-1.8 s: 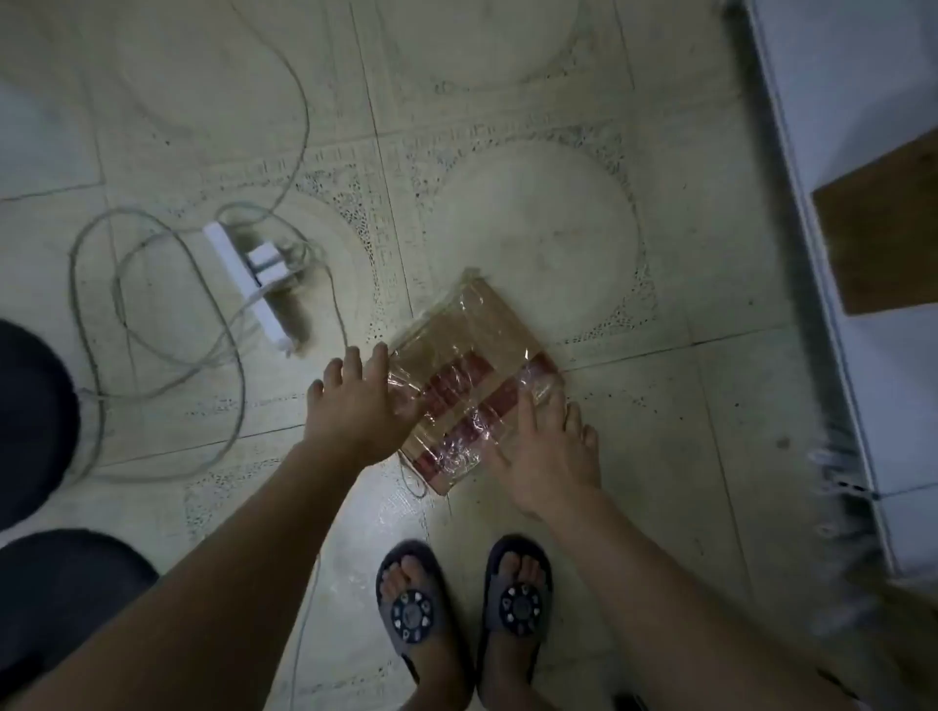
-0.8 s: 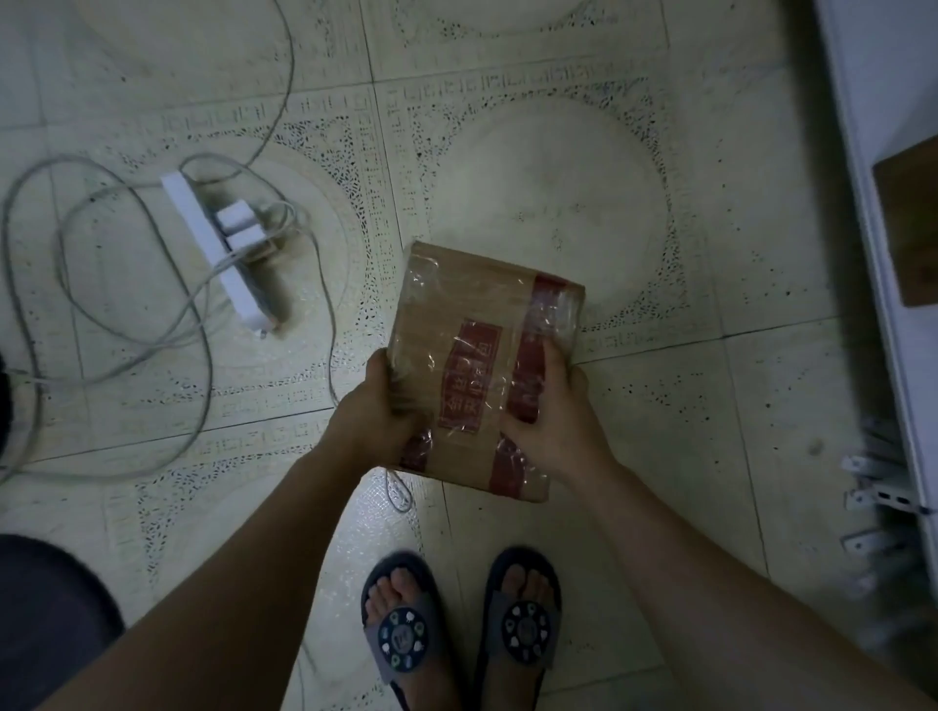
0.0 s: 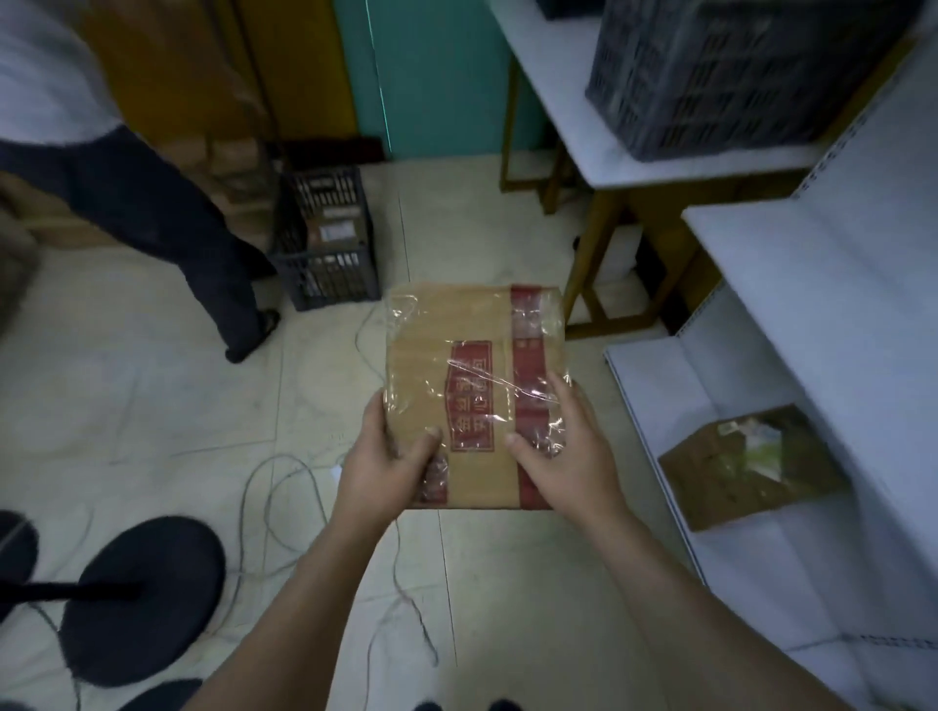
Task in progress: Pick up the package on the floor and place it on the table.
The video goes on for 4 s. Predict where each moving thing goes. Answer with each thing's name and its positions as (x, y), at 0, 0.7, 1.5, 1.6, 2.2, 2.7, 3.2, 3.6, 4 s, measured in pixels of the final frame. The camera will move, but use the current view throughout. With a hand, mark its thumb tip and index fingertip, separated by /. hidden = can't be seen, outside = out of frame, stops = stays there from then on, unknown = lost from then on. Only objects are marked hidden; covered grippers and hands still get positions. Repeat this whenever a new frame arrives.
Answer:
taped cardboard package with red stripe: (475, 396) (493, 118) outside outside outside outside outside outside outside
left hand: (434, 430)/(402, 389) (445, 163)/(335, 23) outside outside outside outside outside outside outside
right hand: (505, 436)/(551, 370) (542, 172)/(613, 88) outside outside outside outside outside outside outside

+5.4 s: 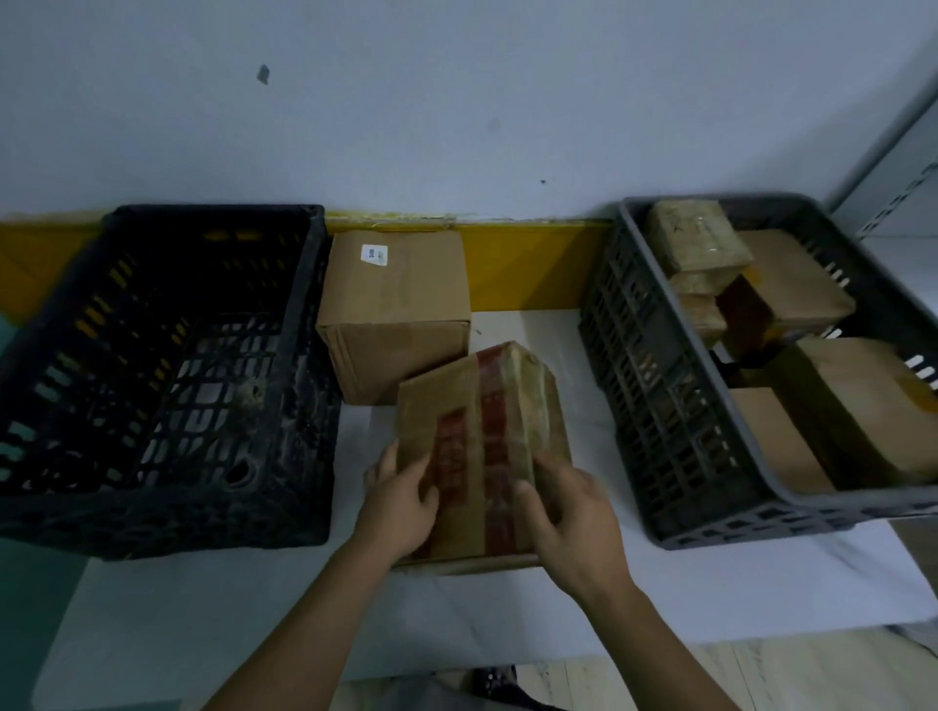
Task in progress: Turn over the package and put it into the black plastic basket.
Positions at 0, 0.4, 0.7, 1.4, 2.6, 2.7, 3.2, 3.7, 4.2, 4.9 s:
taped cardboard package with red stripe: (476, 454) (467, 456) (489, 445) (446, 438) (462, 461) (463, 459) (513, 421) (515, 340) (216, 235) (159, 278)
left hand: (442, 481)/(430, 451) (479, 478)/(462, 431) (462, 471)/(440, 413) (481, 464)/(413, 412) (411, 497)/(399, 451) (411, 494)/(399, 448) (467, 455)/(420, 402) (458, 416)/(395, 336) (123, 326)/(13, 241) (127, 359)/(51, 252)
right hand: (525, 487)/(528, 459) (491, 497)/(522, 431) (504, 484)/(539, 428) (500, 470)/(480, 450) (500, 509)/(538, 448) (499, 508)/(537, 444) (559, 476)/(588, 422) (586, 419)/(615, 344) (268, 360)/(357, 250) (148, 359)/(233, 272)

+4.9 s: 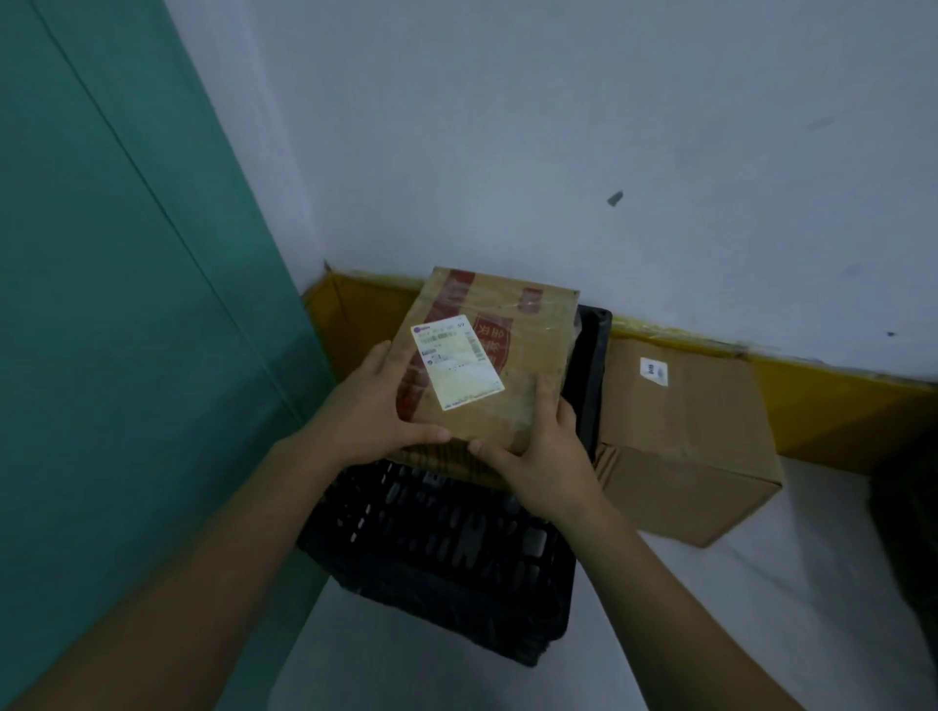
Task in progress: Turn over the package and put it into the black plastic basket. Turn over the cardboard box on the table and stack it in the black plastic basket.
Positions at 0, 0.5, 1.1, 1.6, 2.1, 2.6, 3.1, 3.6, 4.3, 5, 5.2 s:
taped cardboard package with red stripe: (487, 367) (478, 399) (477, 406) stops
large cardboard box with white labels: (686, 437) (686, 437) (686, 437) (686, 437) (672, 434) (704, 467) (756, 516) (744, 498) (723, 518) (751, 524) (759, 516)
left hand: (454, 439)/(418, 329) (456, 463)/(433, 384) (457, 467)/(428, 398) (527, 407)/(501, 357) (659, 448)/(633, 399) (676, 478)/(651, 461) (742, 548)/(688, 481) (726, 498)/(679, 471) (654, 513)/(638, 469) (705, 539)/(662, 480) (718, 542)/(659, 500)
right hand: (470, 443)/(544, 373) (468, 470)/(526, 417) (462, 470)/(520, 426) (552, 404)/(592, 366) (698, 484)/(727, 449) (768, 505)/(784, 506) (846, 569)/(882, 556) (832, 554)/(808, 514) (796, 567)/(827, 533) (839, 567)/(882, 550) (885, 564)/(874, 532)

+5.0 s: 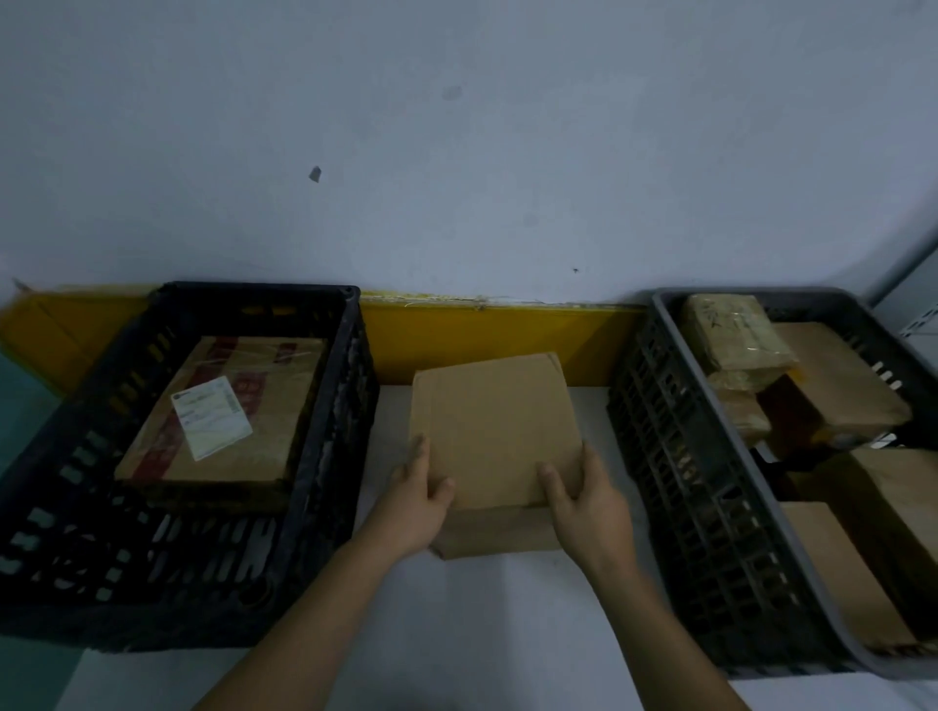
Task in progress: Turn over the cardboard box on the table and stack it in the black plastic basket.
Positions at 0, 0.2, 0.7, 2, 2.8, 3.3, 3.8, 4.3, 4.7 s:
large cardboard box with white labels: (495, 452) (495, 444) (494, 446) (503, 443) (523, 454) (526, 459) (493, 328) (237, 203) (70, 291)
left hand: (454, 476)/(423, 435) (463, 476)/(427, 453) (485, 466)/(436, 432) (470, 481)/(424, 440) (479, 497)/(452, 440) (478, 498)/(451, 439) (451, 394)/(381, 315) (220, 289)/(101, 208) (65, 358)/outside
right hand: (546, 467)/(582, 443) (557, 455)/(560, 431) (530, 478)/(532, 459) (562, 465)/(584, 441) (516, 511)/(521, 494) (551, 496)/(577, 455) (531, 394)/(579, 326) (327, 311)/(401, 189) (203, 378)/(244, 267)

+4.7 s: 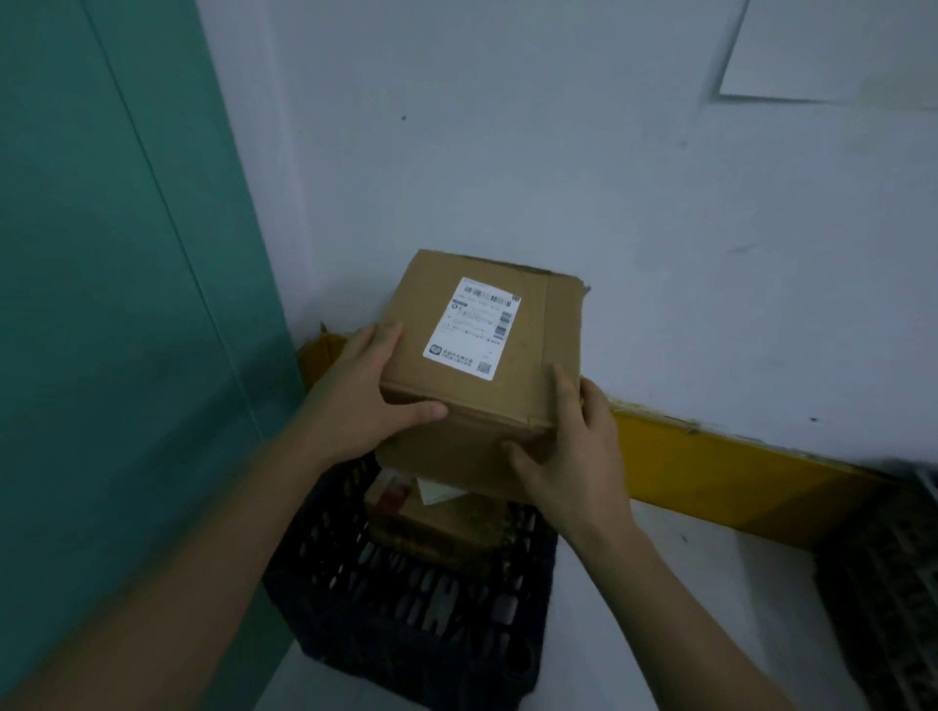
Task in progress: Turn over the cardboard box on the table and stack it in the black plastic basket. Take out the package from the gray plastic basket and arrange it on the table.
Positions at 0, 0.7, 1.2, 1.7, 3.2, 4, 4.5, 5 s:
large cardboard box with white labels: (481, 367) (467, 400) (464, 397) (446, 386) stops
left hand: (451, 410)/(399, 317) (424, 414)/(410, 340) (446, 415)/(431, 332) (644, 478)/(623, 400) outside outside outside outside
right hand: (506, 445)/(562, 365) (485, 443)/(522, 383) (484, 428)/(533, 371) (672, 544)/(719, 480) outside outside outside outside

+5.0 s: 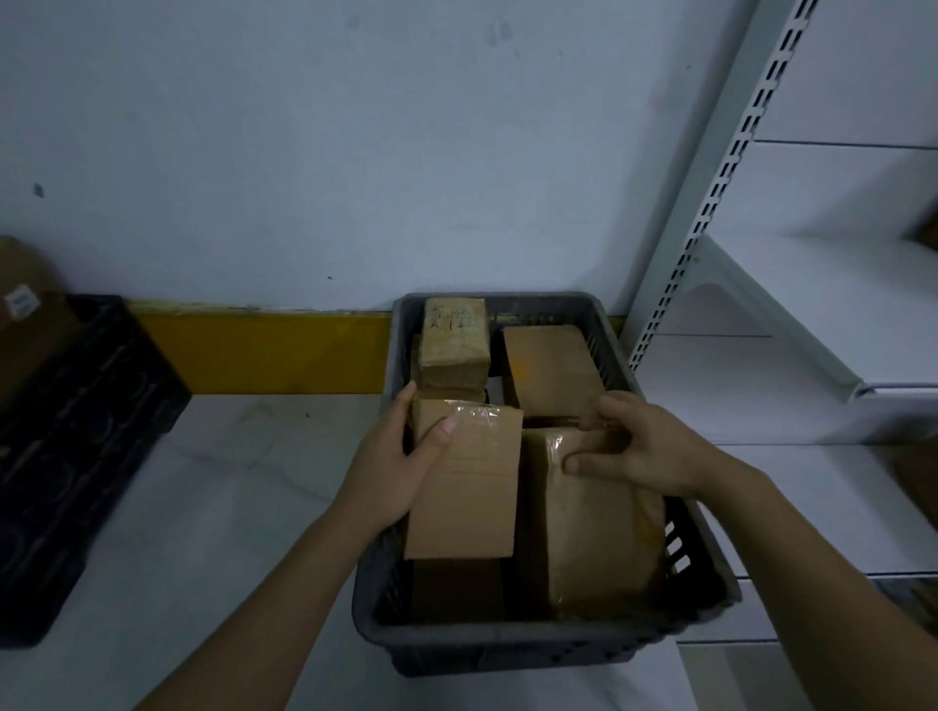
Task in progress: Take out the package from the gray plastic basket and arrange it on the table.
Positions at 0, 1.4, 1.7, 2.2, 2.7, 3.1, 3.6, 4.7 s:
small plain brown box: (465, 478) (226, 365) (94, 392) (145, 425) (197, 398) (200, 403) (190, 402) (190, 402)
taped brown parcel with orange patch: (594, 520) (391, 382) (241, 396) (255, 428) (265, 412) (257, 415) stops
left hand: (454, 420)/(417, 379) (171, 335)/(197, 340) (62, 385)/(91, 385) (114, 411)/(126, 428) (196, 414)/(159, 392) (201, 423)/(191, 407) (203, 409)/(190, 387) (397, 378)/(366, 341)
right hand: (571, 469)/(584, 439) (410, 333)/(424, 262) (241, 352)/(275, 325) (257, 413)/(308, 396) (254, 429)/(297, 390) (234, 441)/(285, 397) (242, 414)/(282, 376) (415, 378)/(472, 339)

